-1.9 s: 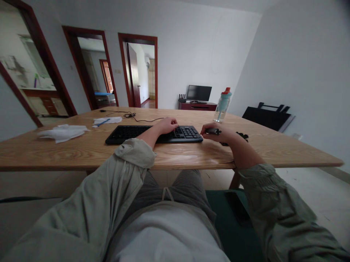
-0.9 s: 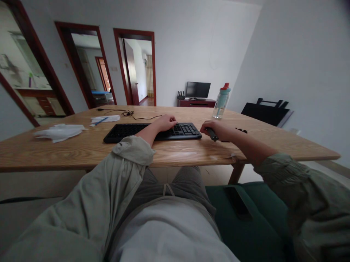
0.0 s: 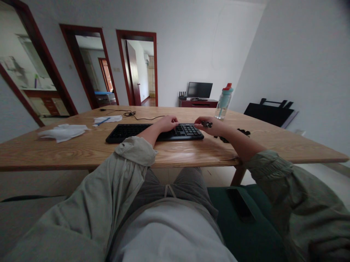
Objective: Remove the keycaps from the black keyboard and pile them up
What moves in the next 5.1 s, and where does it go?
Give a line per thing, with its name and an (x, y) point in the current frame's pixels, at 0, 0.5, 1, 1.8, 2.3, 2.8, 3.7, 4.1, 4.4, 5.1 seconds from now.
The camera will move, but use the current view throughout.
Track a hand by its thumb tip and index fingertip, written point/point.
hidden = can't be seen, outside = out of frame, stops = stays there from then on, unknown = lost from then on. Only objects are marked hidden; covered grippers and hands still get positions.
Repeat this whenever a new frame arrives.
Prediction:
black keycap puller: (208, 124) (212, 121) (215, 117) (216, 117) (215, 117) (213, 118) (214, 116) (213, 121) stops
left hand: (178, 125)/(177, 126) (191, 129)/(189, 128) (200, 131)/(200, 133) (202, 133)/(203, 134) (202, 132)/(204, 134) (198, 133)/(200, 134) (196, 134)/(200, 135) (199, 136)/(202, 134) (198, 135)/(201, 131) (199, 132)/(200, 133)
right hand: (195, 126)/(195, 126) (199, 123)/(198, 120) (202, 121)/(203, 121) (200, 124)/(202, 123) stops

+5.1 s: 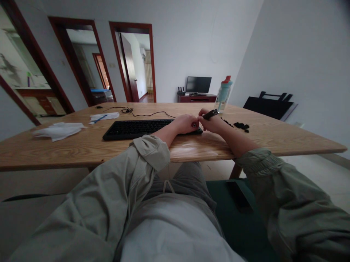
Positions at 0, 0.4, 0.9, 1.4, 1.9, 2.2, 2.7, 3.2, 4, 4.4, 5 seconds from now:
black keycap puller: (210, 114) (212, 113) (210, 112) (215, 121) (222, 122) (221, 124) (221, 118) (220, 120) (219, 129) (212, 113) (207, 108)
right hand: (198, 119)/(199, 119) (198, 117)/(199, 118) (194, 116)/(198, 117) (201, 121)/(201, 124) (206, 122)/(205, 127) (206, 122)/(206, 128) (207, 113)/(205, 121) (204, 116)/(205, 124) (203, 126)/(203, 129) (200, 115)/(201, 121) (199, 114)/(199, 119)

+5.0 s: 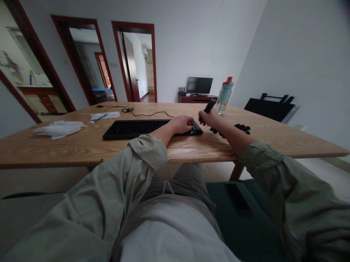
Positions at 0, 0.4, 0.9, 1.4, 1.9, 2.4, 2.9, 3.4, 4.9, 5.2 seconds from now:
black keycap puller: (208, 108) (203, 106) (202, 110) (201, 110) (214, 107) (228, 114) (226, 118) (225, 118) (226, 115) (226, 114)
left hand: (190, 127)/(193, 127) (189, 126)/(192, 127) (189, 126)/(191, 126) (189, 126)/(191, 126) (188, 126)/(191, 126) (188, 127)/(191, 127) (188, 126)/(192, 125) (201, 127)/(199, 127) (202, 132)/(201, 126) (202, 132)/(201, 128)
right hand: (200, 115)/(200, 120) (196, 114)/(197, 119) (194, 115)/(198, 121) (194, 115)/(199, 122) (201, 112)/(202, 118) (208, 122)/(209, 124) (206, 126)/(208, 124) (206, 124)/(206, 121) (214, 109)/(207, 118) (216, 107)/(207, 116)

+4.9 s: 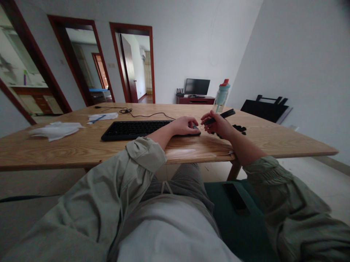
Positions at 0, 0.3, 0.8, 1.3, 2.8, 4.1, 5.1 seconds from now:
black keycap puller: (221, 116) (222, 115) (218, 121) (219, 120) (216, 131) (208, 137) (213, 124)
left hand: (199, 133)/(198, 127) (199, 133)/(198, 129) (193, 129)/(196, 128) (190, 129)/(193, 126) (193, 131)/(193, 131) stops
right hand: (210, 110)/(204, 119) (212, 108)/(204, 118) (201, 128)/(199, 122) (203, 125)/(201, 125) (202, 134)/(201, 132) (200, 138)/(200, 135) (200, 125)/(202, 124)

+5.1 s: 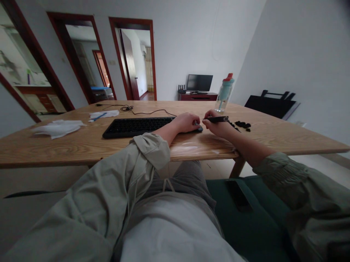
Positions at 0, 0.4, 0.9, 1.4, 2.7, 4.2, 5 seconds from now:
black keycap puller: (217, 119) (217, 121) (217, 126) (217, 132) (216, 127) (214, 119) (211, 121)
left hand: (199, 127)/(198, 125) (199, 127)/(200, 127) (199, 127)/(200, 128) (191, 126)/(194, 125) (193, 125)/(197, 121) (198, 125)/(198, 126) (198, 127)/(196, 126)
right hand: (203, 121)/(206, 120) (202, 123)/(204, 122) (203, 127)/(201, 125) (207, 131)/(206, 134) (202, 127)/(201, 125) (201, 119)/(200, 116) (201, 123)/(202, 125)

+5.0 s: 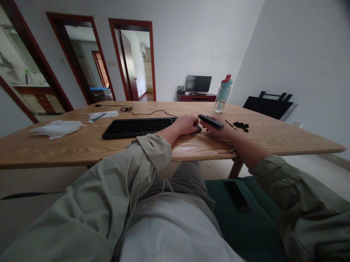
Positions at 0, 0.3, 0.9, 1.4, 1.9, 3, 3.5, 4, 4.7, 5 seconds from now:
black keycap puller: (211, 122) (204, 126) (205, 127) (198, 127) (202, 127) (215, 122) (218, 121) (220, 120) (219, 121) (219, 125)
right hand: (200, 124)/(201, 127) (202, 129)/(199, 128) (205, 127)/(200, 127) (200, 126)/(196, 114) (205, 126)/(198, 119) (204, 124)/(202, 121) (203, 123)/(201, 123) (204, 118)/(201, 119) (204, 120)/(202, 120) (206, 126)/(202, 127)

